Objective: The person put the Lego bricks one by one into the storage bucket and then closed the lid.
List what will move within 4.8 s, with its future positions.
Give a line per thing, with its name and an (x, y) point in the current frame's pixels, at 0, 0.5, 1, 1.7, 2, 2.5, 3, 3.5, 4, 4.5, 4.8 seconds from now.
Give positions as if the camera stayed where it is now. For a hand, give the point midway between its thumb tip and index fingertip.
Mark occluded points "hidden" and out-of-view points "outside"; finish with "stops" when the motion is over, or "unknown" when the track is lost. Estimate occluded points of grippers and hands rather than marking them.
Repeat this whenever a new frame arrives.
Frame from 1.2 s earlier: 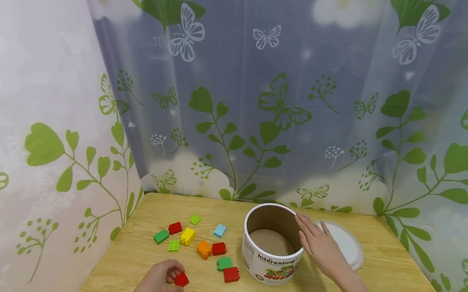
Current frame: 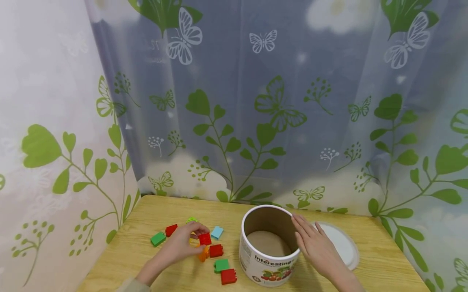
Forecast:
flat red square brick: (205, 239) (226, 225) (246, 218) (268, 218) (273, 222) (277, 229) (261, 237) stops
left hand: (210, 236) (229, 222) (246, 215) (267, 216) (273, 220) (275, 226) (276, 221) (276, 212) (261, 207) (242, 208) (236, 211)

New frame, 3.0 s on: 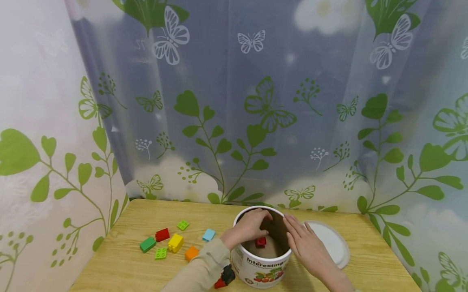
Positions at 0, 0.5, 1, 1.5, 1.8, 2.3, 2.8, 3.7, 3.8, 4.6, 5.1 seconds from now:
orange brick: (192, 254) (192, 254) (192, 254) (192, 254) (192, 254) (192, 254) (191, 254) (193, 250) (193, 248) (201, 230) (212, 221)
left hand: (268, 222) (267, 213) (253, 208) (233, 209) (227, 213) (213, 226) (203, 243) (199, 245) (200, 242) (207, 225) (217, 217)

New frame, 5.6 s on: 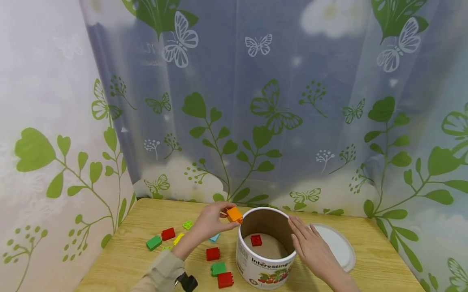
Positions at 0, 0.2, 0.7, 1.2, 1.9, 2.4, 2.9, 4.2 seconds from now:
orange brick: (235, 214) (242, 215) (259, 217) (268, 218) (271, 223) (273, 246) stops
left hand: (238, 212) (244, 213) (261, 215) (269, 216) (272, 220) (272, 219) (265, 211) (224, 231)

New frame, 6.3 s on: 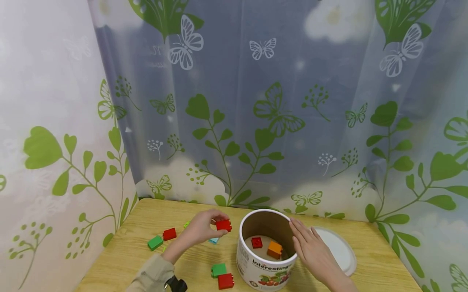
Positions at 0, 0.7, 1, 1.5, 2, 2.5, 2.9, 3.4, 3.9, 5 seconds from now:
tall red brick: (224, 225) (245, 221) (255, 221) (264, 225) (266, 228) (264, 233) (262, 257) stops
left hand: (229, 222) (249, 217) (259, 219) (266, 222) (268, 225) (267, 227) (266, 218) (253, 211) (237, 214) (224, 263)

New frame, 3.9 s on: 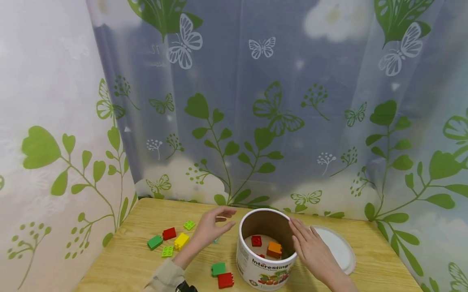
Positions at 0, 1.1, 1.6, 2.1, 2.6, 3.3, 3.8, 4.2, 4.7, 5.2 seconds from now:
green brick: (219, 268) (218, 268) (218, 266) (217, 246) (220, 230) (238, 218) (256, 215) (264, 220) (266, 228) (250, 245)
left hand: (236, 214) (223, 262) (222, 262) (221, 241) (224, 225) (240, 214) (256, 211) (264, 217) (265, 225) (267, 220)

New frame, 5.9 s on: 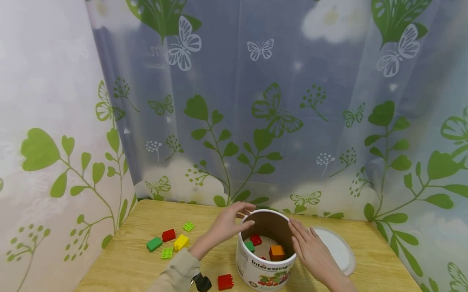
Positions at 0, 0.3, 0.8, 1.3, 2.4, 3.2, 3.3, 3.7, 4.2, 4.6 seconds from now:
tall red brick: (225, 281) (225, 281) (225, 281) (225, 281) (223, 272) (223, 235) (224, 232) (231, 222) (252, 217) (265, 219)
left hand: (254, 212) (244, 214) (234, 230) (232, 254) (228, 267) (228, 231) (229, 228) (237, 219) (255, 213) (268, 216)

